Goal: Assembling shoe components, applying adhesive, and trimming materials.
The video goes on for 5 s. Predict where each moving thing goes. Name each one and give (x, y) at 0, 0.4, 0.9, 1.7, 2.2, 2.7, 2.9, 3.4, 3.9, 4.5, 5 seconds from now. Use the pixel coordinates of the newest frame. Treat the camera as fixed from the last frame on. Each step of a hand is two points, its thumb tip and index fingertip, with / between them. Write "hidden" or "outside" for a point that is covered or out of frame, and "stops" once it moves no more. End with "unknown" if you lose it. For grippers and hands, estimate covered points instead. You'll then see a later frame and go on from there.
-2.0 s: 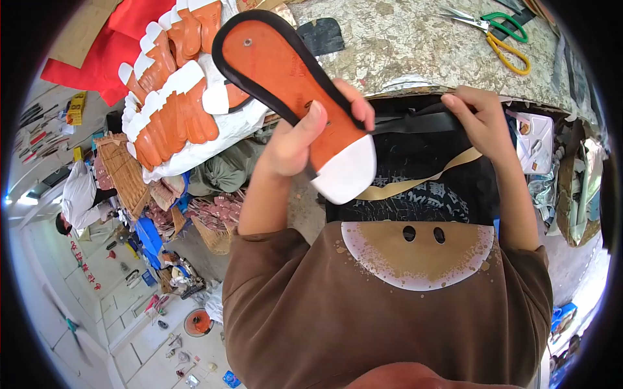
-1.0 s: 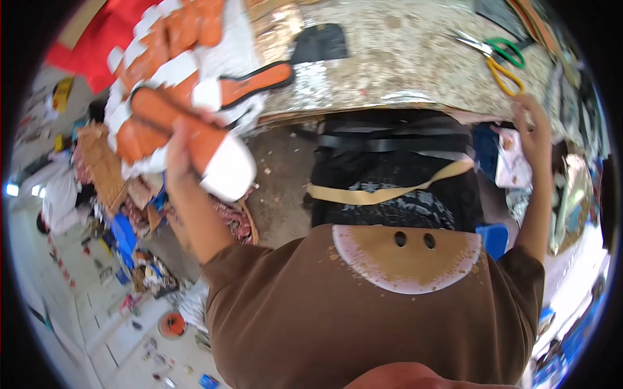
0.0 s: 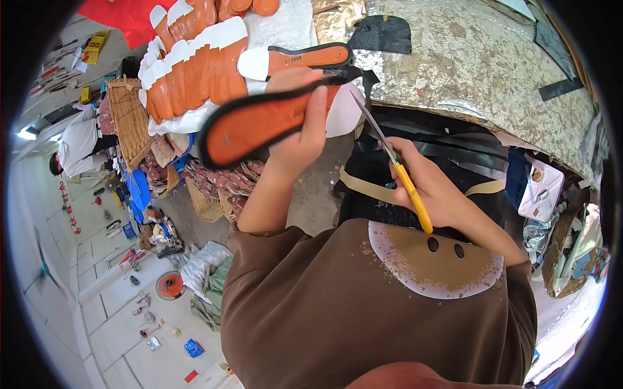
orange insole with white toe: (277, 119) (368, 187) (309, 185) (346, 103) (364, 101) (288, 65) (281, 62) stops
scissors with green and yellow handles: (397, 163) (405, 151) (423, 155) (541, 77) stops
long black binding strip: (372, 97) (387, 99) (394, 115) (429, 146) (429, 146) (429, 146) (429, 146) (407, 140) (435, 146) (449, 147) (431, 146)
left hand: (315, 87)/(318, 72) (371, 134)/(380, 118) (351, 132)/(356, 118) (390, 107)/(376, 80) (403, 117)/(386, 66) (319, 34)/(301, 46) (300, 28)/(286, 23) (378, 100)/(370, 95) (341, 17)/(342, 16) (350, 24)/(349, 22) (284, 153)/(278, 160)
right hand: (383, 203)/(384, 148) (389, 179)/(398, 136) (412, 190)/(413, 158) (457, 123)/(455, 138) (416, 137)/(433, 146) (456, 112)/(463, 125) (492, 116)/(493, 129) (437, 137)/(441, 135) (477, 147)/(479, 148) (481, 139)/(482, 140) (447, 141)/(449, 135)

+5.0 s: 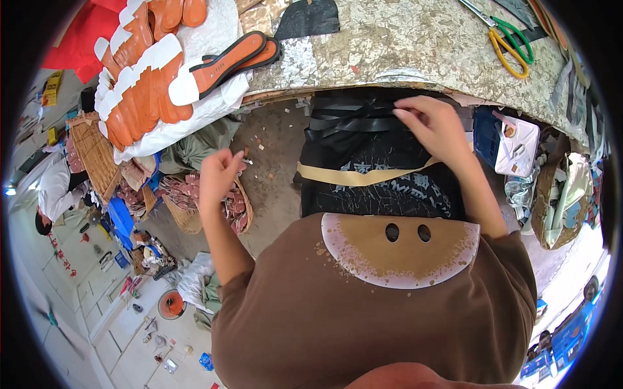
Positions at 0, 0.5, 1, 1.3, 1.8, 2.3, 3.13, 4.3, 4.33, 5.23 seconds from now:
orange insole with white toe: hidden hidden hidden hidden hidden hidden hidden hidden outside (327, 39)
long black binding strip: (375, 123) (320, 129) (344, 142) (365, 101) (440, 82) (465, 62) (471, 59) (470, 64) (471, 64) (417, 56)
left hand: (239, 155)/(235, 163) (338, 120)/(332, 98) (297, 113)/(289, 124) (334, 93)/(323, 112) (367, 51)/(338, 57) outside unknown
right hand: (399, 114)/(401, 107) (332, 130)/(333, 117) (376, 130)/(392, 130) (385, 109)/(399, 119) (421, 66)/(424, 82) (449, 55)/(453, 66) (453, 53)/(456, 63) (462, 47)/(462, 56) (465, 44)/(464, 53) (337, 10)/(329, 1)

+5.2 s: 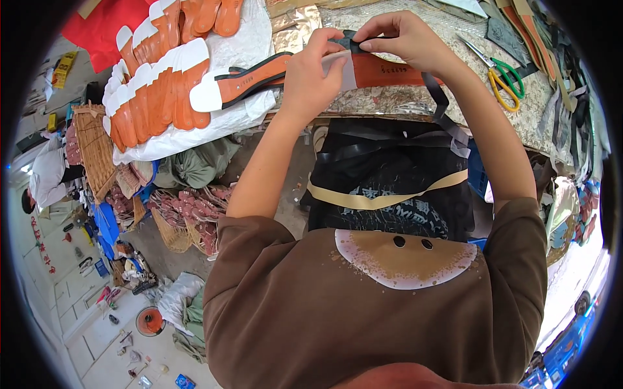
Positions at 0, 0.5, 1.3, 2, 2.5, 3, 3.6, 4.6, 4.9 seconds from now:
orange insole with white toe: (375, 70) (369, 71) (371, 70) (382, 76) (391, 79) (408, 82) (407, 82) (412, 73) (412, 73)
long black binding strip: (435, 92) (432, 90) (434, 93) (439, 98) (445, 116) (465, 119) (444, 101) (477, 121) (480, 117)
left hand: (345, 60)/(339, 37) (341, 59)/(339, 39) (347, 59)/(345, 45) (349, 60)/(349, 57) (368, 66)/(371, 64) (380, 79)/(383, 77) (368, 105)/(368, 95) (402, 86)/(403, 86) (401, 87)/(415, 77)
right hand: (364, 45)/(357, 35) (360, 49)/(356, 44) (356, 51)/(354, 46) (383, 64)/(387, 59) (401, 64)/(404, 59) (437, 70)/(438, 65) (444, 105)/(435, 93) (443, 84)/(441, 76) (454, 81)/(459, 76)

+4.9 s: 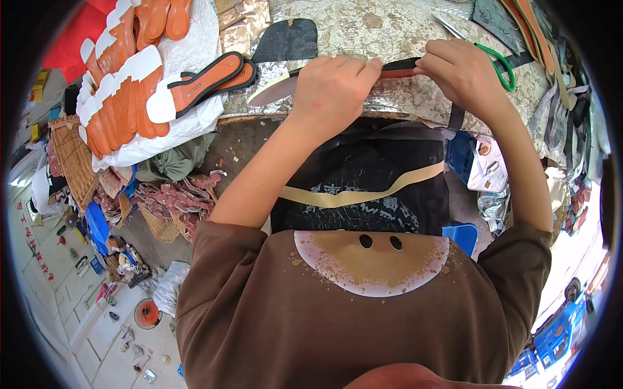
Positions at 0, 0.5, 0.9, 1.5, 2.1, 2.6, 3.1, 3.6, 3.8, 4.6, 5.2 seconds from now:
orange insole with white toe: (350, 76) (344, 82) (324, 124) (307, 149) (307, 130) (300, 131) (251, 143) (295, 115) (293, 122) (188, 128) (233, 106)
long black binding strip: (456, 115) (457, 106) (415, 108) (409, 106) (368, 120) (343, 129) (358, 135) (403, 132) (394, 144) (377, 152) (336, 170)
left hand: (360, 80)/(377, 67) (400, 80)/(379, 71) (385, 127)/(361, 113) (322, 117)/(333, 117) (305, 74)/(319, 60) (298, 80)/(297, 71) (308, 126)/(307, 117) (366, 141)/(376, 113) (337, 133)/(370, 125) (193, 124)/(218, 111) (261, 110)/(272, 117)
right hand: (425, 70)/(432, 65) (425, 69)/(433, 65) (430, 104)/(446, 127) (433, 112)/(429, 116) (336, 105)/(350, 101) (349, 133)/(363, 128) (363, 132)/(355, 117) (366, 122)/(372, 121) (391, 128)/(393, 128) (504, 193)/(504, 195) (495, 70)/(493, 45)

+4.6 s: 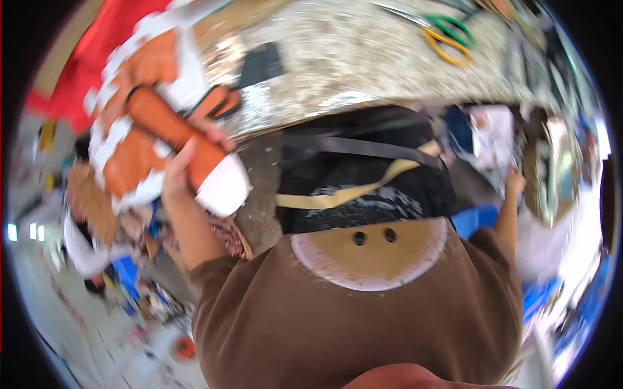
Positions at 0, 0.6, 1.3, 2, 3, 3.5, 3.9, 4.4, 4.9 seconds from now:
scissors with green and yellow handles: (432, 29) (424, 26) (295, 113) (337, 173) (355, 165) (411, 45) stops
orange insole with white toe: (190, 148) (246, 104) (238, 124) (225, 130) (257, 204) (254, 134) (259, 123) (272, 123) (205, 117)
long black binding strip: (375, 150) (351, 137) (305, 117) (352, 130) (370, 129) (378, 136) stops
left hand: (193, 143)/(213, 132) (244, 123)/(258, 128) (220, 112)/(253, 113) (250, 124)/(250, 113) (282, 156)/(280, 143) (256, 118)/(232, 96) (285, 122)/(251, 91) (217, 106)/(261, 114) (237, 96)/(223, 90)
right hand: (514, 165)/(515, 168) (460, 37)/(449, 14) (306, 117)/(297, 84) (345, 220)/(336, 152) (351, 200)/(350, 154) (363, 100)/(346, 79) (316, 132)/(330, 133) (321, 150)/(339, 147) outside

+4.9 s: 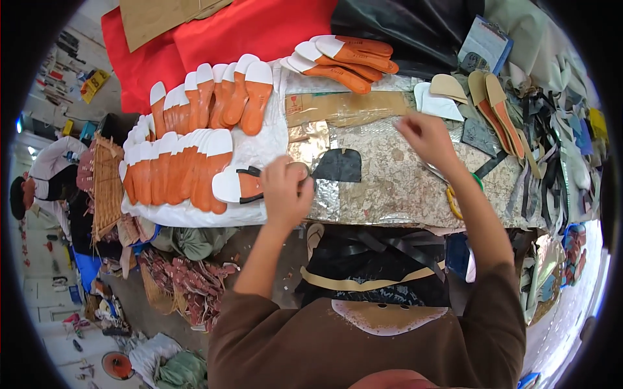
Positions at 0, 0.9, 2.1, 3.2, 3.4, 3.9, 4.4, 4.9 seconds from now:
orange insole with white toe: (354, 47) (341, 36) (379, 19) (366, 183) (372, 187) (373, 184) (373, 196) (372, 194)
long black binding strip: (404, 248) (404, 248) (404, 248) (402, 247) (379, 252) (447, 247) (402, 219) (401, 214)
left hand: (312, 183)/(302, 172) (356, 111)/(352, 84) (354, 82)/(363, 58) (361, 250)/(362, 240) (370, 258)/(366, 256) (352, 183)/(356, 159) (349, 183)/(342, 175) (350, 182)/(348, 166)
right hand: (395, 126)/(402, 127) (367, 49)/(372, 36) (419, 35)/(423, 35) (388, 201)/(388, 183) (377, 257)/(380, 249) (478, 212)/(446, 220) (376, 183)/(374, 179) (364, 173)/(361, 168)

